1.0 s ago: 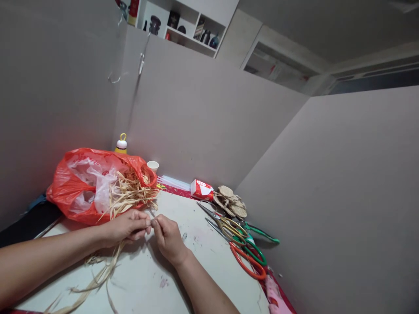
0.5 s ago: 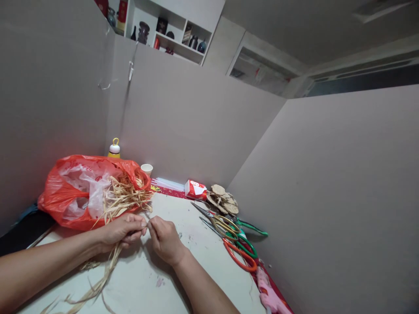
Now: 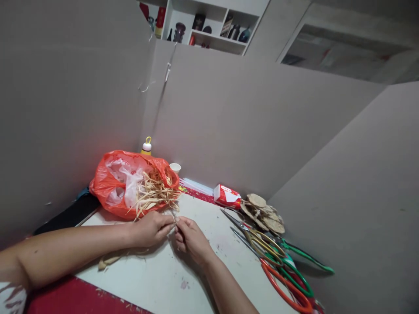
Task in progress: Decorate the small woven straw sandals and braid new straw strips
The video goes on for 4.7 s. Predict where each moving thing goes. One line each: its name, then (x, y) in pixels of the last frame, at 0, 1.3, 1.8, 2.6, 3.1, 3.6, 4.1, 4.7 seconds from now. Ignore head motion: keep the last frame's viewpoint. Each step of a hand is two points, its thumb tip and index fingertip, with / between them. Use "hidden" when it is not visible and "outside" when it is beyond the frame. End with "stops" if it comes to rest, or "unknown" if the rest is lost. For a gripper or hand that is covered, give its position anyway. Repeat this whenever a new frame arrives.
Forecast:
small woven straw sandal with decorated strap: hidden hidden hidden hidden (259, 204) (256, 200) (276, 195) (255, 203)
bunch of long straw strips with twisted end: (133, 251) (143, 246) (142, 248) (139, 249) stops
flat rounded woven straw sole: (256, 200) (256, 200) (253, 194) (254, 188) (236, 198) stops
left hand: (171, 228)/(170, 235) (185, 226)/(182, 233) (182, 230)/(177, 241) stops
right hand: (176, 215)/(178, 230) (176, 215)/(181, 228) (241, 196)/(247, 192) (254, 194)/(257, 191) (256, 201)/(257, 199) (257, 191)/(260, 190) (285, 197)/(269, 191) (266, 203)/(250, 200)

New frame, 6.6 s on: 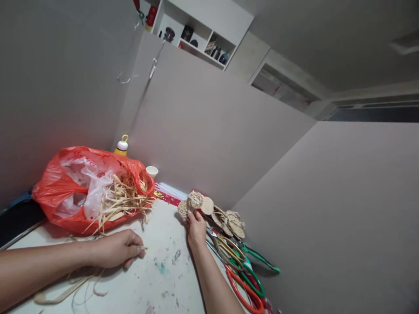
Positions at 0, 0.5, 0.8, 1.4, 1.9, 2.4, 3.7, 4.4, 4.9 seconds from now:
small woven straw sandal with decorated strap: (194, 201) (192, 202) (191, 202) (192, 201) (192, 203) (193, 205) (185, 203) (177, 205) (183, 202)
left hand: (150, 249)/(142, 259) (151, 249)/(142, 260) (152, 249)/(143, 260) (151, 249)/(142, 260) (151, 248)/(143, 261) (151, 248)/(143, 260) (151, 245)/(144, 254) (151, 240)/(142, 244) (150, 241)/(143, 244)
right hand: (187, 211)/(189, 208) (186, 212)/(189, 210) (187, 212)/(194, 209) (190, 211)/(193, 208) (190, 211)/(194, 209) (192, 212)/(196, 209) (187, 213)/(188, 209) (181, 217)/(183, 213) (181, 216)/(184, 212)

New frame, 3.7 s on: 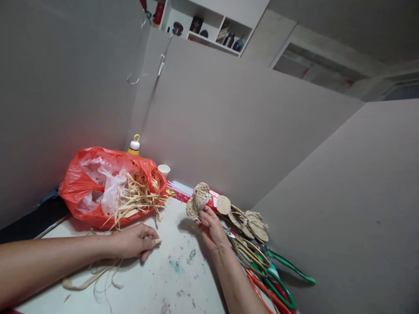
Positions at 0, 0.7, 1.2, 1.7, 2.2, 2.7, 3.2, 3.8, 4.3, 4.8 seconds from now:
small woven straw sandal with decorated strap: (198, 201) (190, 203) (196, 200) (192, 200) (177, 211) (171, 209) (170, 207) (171, 205) (170, 207) (167, 211)
left hand: (165, 242)/(158, 250) (164, 237)/(155, 240) (163, 238)/(156, 240) (157, 234)/(155, 242) (164, 227)/(161, 224) (163, 222)/(159, 223) (163, 221)/(159, 221) (161, 217)/(160, 222) (163, 222)/(162, 220) (161, 231)/(169, 221)
right hand: (200, 211)/(202, 207) (195, 215)/(196, 211) (195, 214)/(198, 210) (193, 215)/(196, 212) (181, 224)/(184, 219) (179, 225)/(178, 220) (178, 224)/(176, 223) (178, 223)/(176, 222) (178, 223)/(177, 221) (176, 225)/(174, 224)

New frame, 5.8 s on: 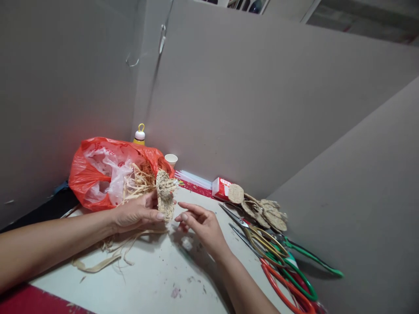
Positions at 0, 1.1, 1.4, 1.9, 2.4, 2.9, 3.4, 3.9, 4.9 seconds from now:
small woven straw sandal with decorated strap: (166, 194) (169, 193) (171, 198) (171, 199) (171, 202) (164, 197) (161, 193) (163, 198) (166, 201)
left hand: (166, 218)/(174, 197) (168, 204)/(175, 196) (169, 205)/(176, 199) (168, 207)/(173, 196) (165, 214)/(175, 200) (162, 215)/(172, 199) (158, 216)/(168, 199) (158, 222)/(172, 203) (161, 216)/(173, 204)
right hand: (182, 213)/(178, 205) (253, 185)/(255, 191) (279, 201)/(281, 205) (268, 223)/(271, 221) (245, 216)/(248, 215) (198, 205)/(197, 203) (159, 219)/(173, 198) (162, 223)/(174, 202) (165, 222)/(178, 204)

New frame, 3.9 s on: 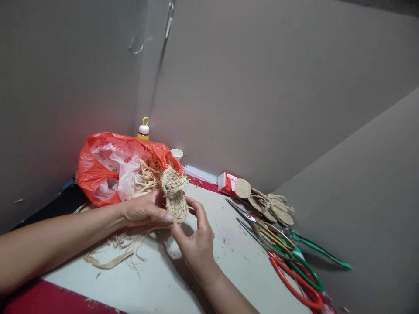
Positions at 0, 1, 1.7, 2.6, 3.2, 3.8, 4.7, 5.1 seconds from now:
small woven straw sandal with decorated strap: (175, 195) (177, 198) (178, 199) (180, 197) (180, 198) (181, 200) (183, 198) (183, 196)
left hand: (172, 221)/(184, 200) (174, 215)/(185, 202) (174, 215)/(183, 202) (176, 213)/(184, 198) (176, 214)/(186, 198) (175, 216)/(186, 203) (175, 209)/(178, 201) (175, 209)/(179, 202)

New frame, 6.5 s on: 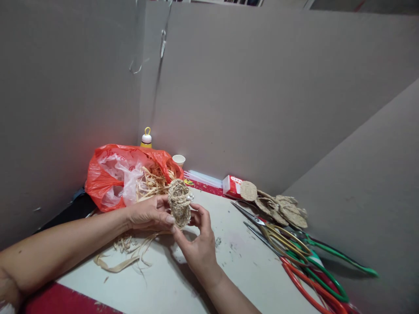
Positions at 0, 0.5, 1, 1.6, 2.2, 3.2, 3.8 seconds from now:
small woven straw sandal with decorated strap: (179, 203) (179, 204) (179, 204) (177, 200) (173, 191) (172, 191) (170, 188)
bunch of long straw strips with twisted end: (138, 249) (138, 249) (138, 249) (138, 249) (138, 249) (138, 249) (138, 231)
left hand: (173, 223)/(185, 204) (173, 227)/(188, 206) (173, 227)/(187, 204) (175, 219)/(185, 202) (174, 207)/(179, 195) (171, 198)/(173, 196) (170, 194)/(173, 192)
right hand: (175, 226)/(190, 205) (175, 229)/(189, 208) (174, 229)/(189, 208) (174, 227)/(188, 204) (176, 225)/(187, 214) (170, 232)/(169, 224) (186, 223)/(188, 229)

